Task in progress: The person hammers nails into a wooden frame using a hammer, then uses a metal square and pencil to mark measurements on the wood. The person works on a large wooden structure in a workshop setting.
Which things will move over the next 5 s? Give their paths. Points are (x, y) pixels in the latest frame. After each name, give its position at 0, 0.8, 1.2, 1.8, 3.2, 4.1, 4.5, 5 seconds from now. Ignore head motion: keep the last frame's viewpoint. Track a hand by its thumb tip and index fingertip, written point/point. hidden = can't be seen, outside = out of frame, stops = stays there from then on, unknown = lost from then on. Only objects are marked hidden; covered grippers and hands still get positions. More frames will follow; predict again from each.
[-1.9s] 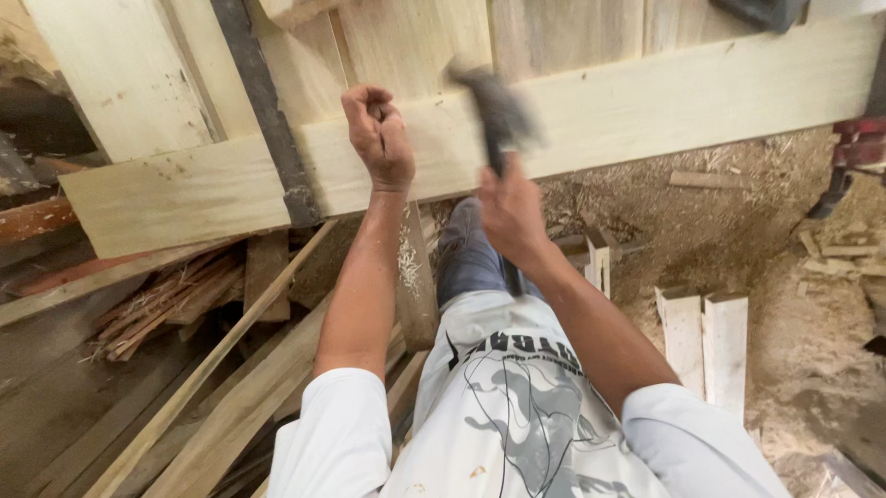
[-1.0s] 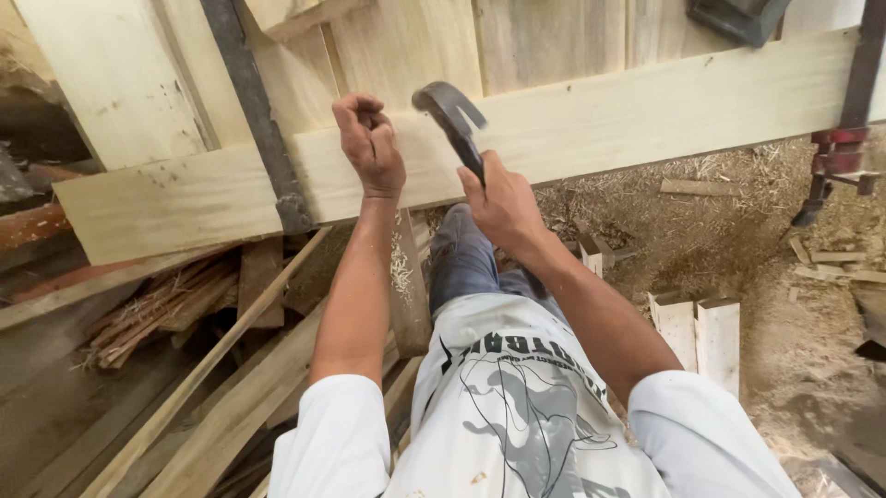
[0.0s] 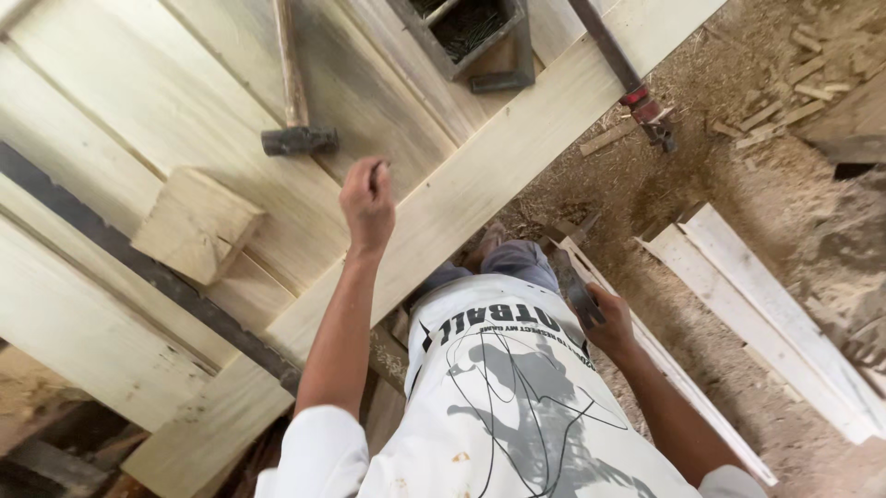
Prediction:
black-handled claw hammer: (584, 302) (613, 310) (612, 281) (736, 42) (746, 62) (627, 198) (629, 184) (646, 147)
small dark metal nail punch: (375, 177) hidden hidden hidden (561, 78) (519, 76) (524, 79) (526, 81)
left hand: (380, 166)/(382, 162) (381, 78)/(381, 77) (472, 212)/(475, 208) outside (549, 40)/(560, 64) (514, 96)/(517, 77) (515, 99)/(516, 82) (521, 97)/(524, 80)
right hand: (571, 302)/(584, 301) (590, 304)/(602, 320) (593, 270)/(597, 280) (726, 33)/(716, 50) (734, 58)/(724, 62) (617, 198)/(612, 191) (622, 181)/(620, 172) (632, 147)/(628, 145)

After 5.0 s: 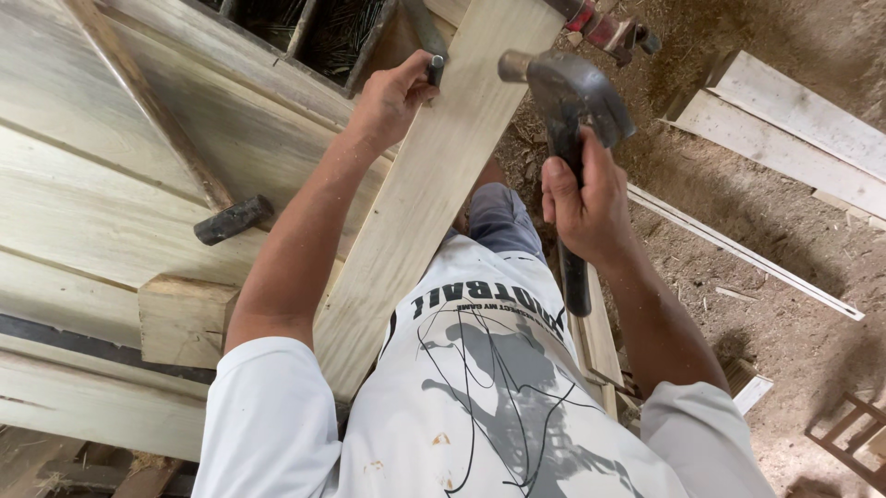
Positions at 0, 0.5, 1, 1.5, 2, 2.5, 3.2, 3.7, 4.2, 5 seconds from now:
black-handled claw hammer: (568, 149) (502, 129) (497, 128) (580, 214) (508, 264) (539, 276) (436, 222) (470, 259) (382, 323) (384, 314)
small dark metal nail punch: (435, 71) (441, 77) (430, 84) (357, 182) (373, 202) (372, 207) (372, 200) (290, 295) (313, 319) (325, 315)
left hand: (436, 90)/(432, 71) (438, 99)/(439, 85) (430, 97)/(437, 79) (360, 196)/(360, 183) (376, 216)/(373, 203) (372, 220)/(372, 209) (373, 213)/(376, 202) (303, 297)/(292, 290) (320, 326)/(311, 319) (323, 328)/(317, 316)
right hand: (549, 158)/(550, 147) (485, 135)/(505, 127) (493, 133)/(504, 128) (559, 222)/(558, 211) (491, 282)/(496, 267) (525, 312)/(523, 285) (429, 242)/(442, 228) (458, 273)/(464, 264) (380, 345)/(392, 327) (363, 346)/(375, 333)

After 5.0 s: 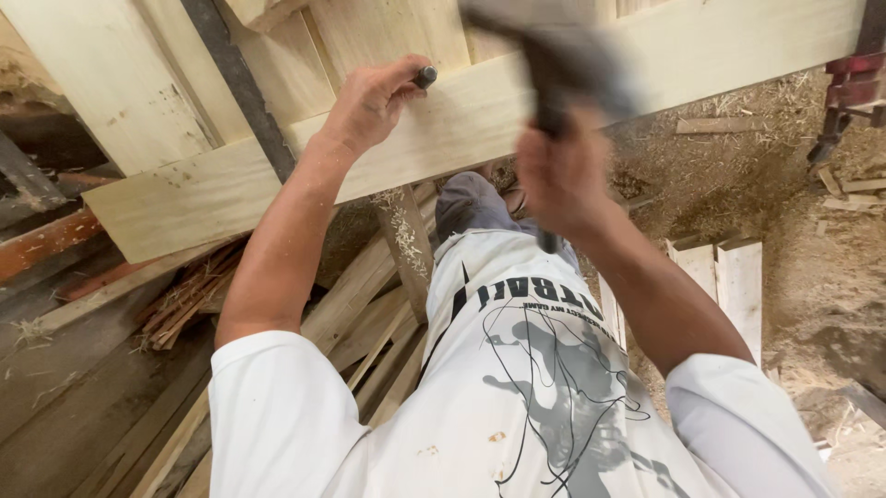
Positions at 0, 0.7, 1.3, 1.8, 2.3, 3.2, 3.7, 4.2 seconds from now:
black-handled claw hammer: (554, 108) (563, 84) (550, 131) outside outside outside outside outside
small dark metal nail punch: (425, 77) (389, 64) (124, 142) outside hidden hidden hidden hidden
left hand: (401, 92)/(424, 67) (394, 81)/(400, 64) (133, 123)/(115, 117) outside outside outside outside outside
right hand: (496, 121)/(507, 126) (543, 98)/(539, 91) (532, 144)/(545, 136) outside outside outside outside outside

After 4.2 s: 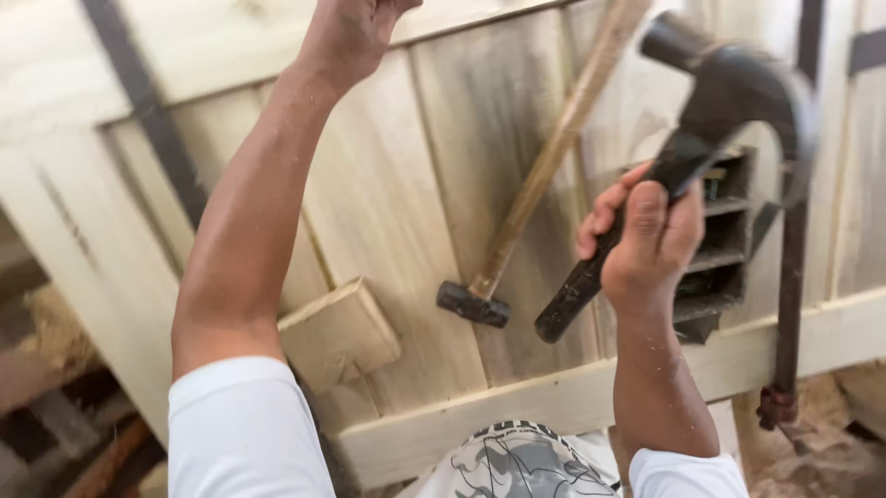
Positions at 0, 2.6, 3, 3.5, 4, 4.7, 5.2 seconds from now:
black-handled claw hammer: (674, 163) outside outside (817, 40) outside (466, 482) outside
small dark metal nail punch: hidden hidden hidden outside (486, 209) (287, 496) (183, 462)
left hand: outside/(411, 12) outside outside outside unknown
right hand: (652, 182)/(632, 185) outside outside (812, 41)/(792, 34) outside/(848, 163) outside/(466, 485) outside

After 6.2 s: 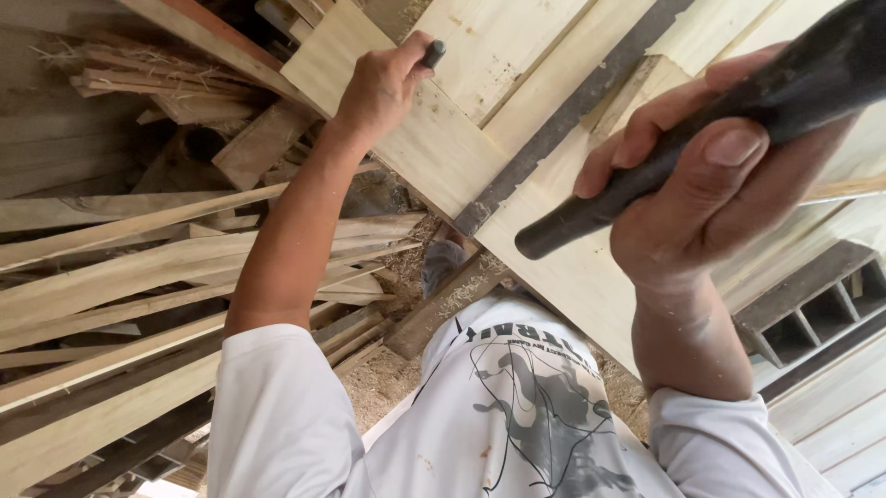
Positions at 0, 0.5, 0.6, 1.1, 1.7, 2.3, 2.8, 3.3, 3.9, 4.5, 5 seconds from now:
black-handled claw hammer: (768, 97) (686, 78) (652, 102) (620, 168) (616, 177) (814, 159) (598, 117) (611, 141) (637, 170) (558, 151) (591, 153)
small dark metal nail punch: (433, 54) (431, 59) (435, 58) (405, 57) (450, 71) (454, 77) (447, 85) (452, 71) (468, 96) (468, 106) (459, 88)
left hand: (433, 68)/(431, 53) (429, 67)/(434, 63) (432, 66)/(435, 57) (414, 64)/(415, 56) (451, 86)/(447, 67) (451, 87)/(453, 71) (448, 91)/(452, 82) (452, 82)/(453, 72) (469, 106)/(467, 93) (461, 105)/(469, 95) (460, 98)/(461, 93)
right hand: (668, 139)/(657, 110) (615, 127)/(602, 115) (596, 97)/(577, 115) (602, 178)/(596, 180) (600, 189)/(593, 194) (781, 188)/(742, 158) (575, 138)/(565, 144) (589, 155)/(586, 166) (623, 180)/(612, 188) (556, 165)/(555, 170) (575, 176)/(573, 181)

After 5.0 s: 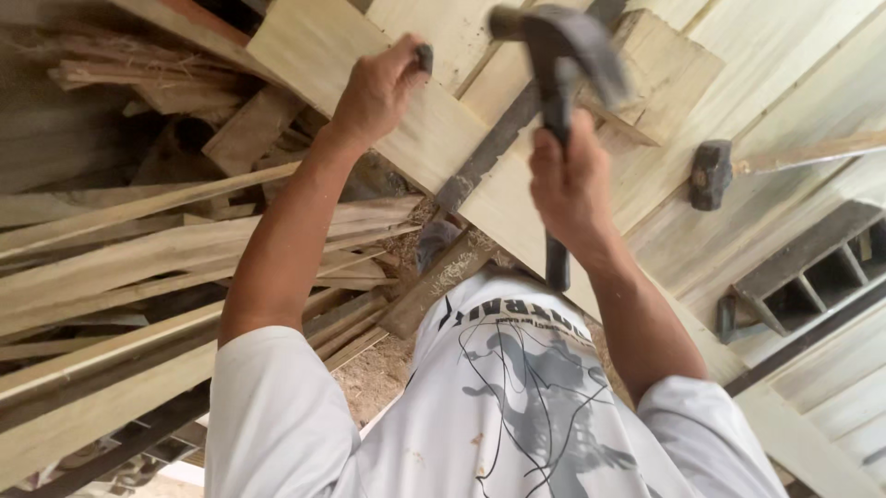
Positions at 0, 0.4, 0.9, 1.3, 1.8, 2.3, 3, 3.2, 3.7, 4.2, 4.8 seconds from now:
black-handled claw hammer: (556, 113) (566, 140) (580, 121) (617, 95) (585, 118) (570, 128) (555, 123) (622, 88) (532, 71) (560, 105) (762, 181)
small dark metal nail punch: (424, 58) (411, 52) (411, 59) (419, 72) (420, 72) (365, 35) (393, 46) (395, 48) (397, 47) (394, 46) outside
left hand: (426, 68)/(426, 63) (412, 67)/(409, 53) (413, 71)/(412, 61) (414, 78)/(418, 65) (416, 74)/(421, 58) (377, 44)/(379, 35) (396, 57)/(391, 45) (396, 59)/(394, 45) (391, 60)/(395, 48) (388, 56)/(386, 50) outside
right hand: (541, 139)/(541, 145) (554, 153)/(551, 166) (563, 139)/(559, 152) (567, 104)/(549, 132) (515, 119)/(516, 136) (555, 143)/(548, 158) (541, 142)/(540, 156) (606, 100)/(583, 108) (530, 74)/(517, 109) (549, 132)/(547, 147) (745, 186)/(738, 192)

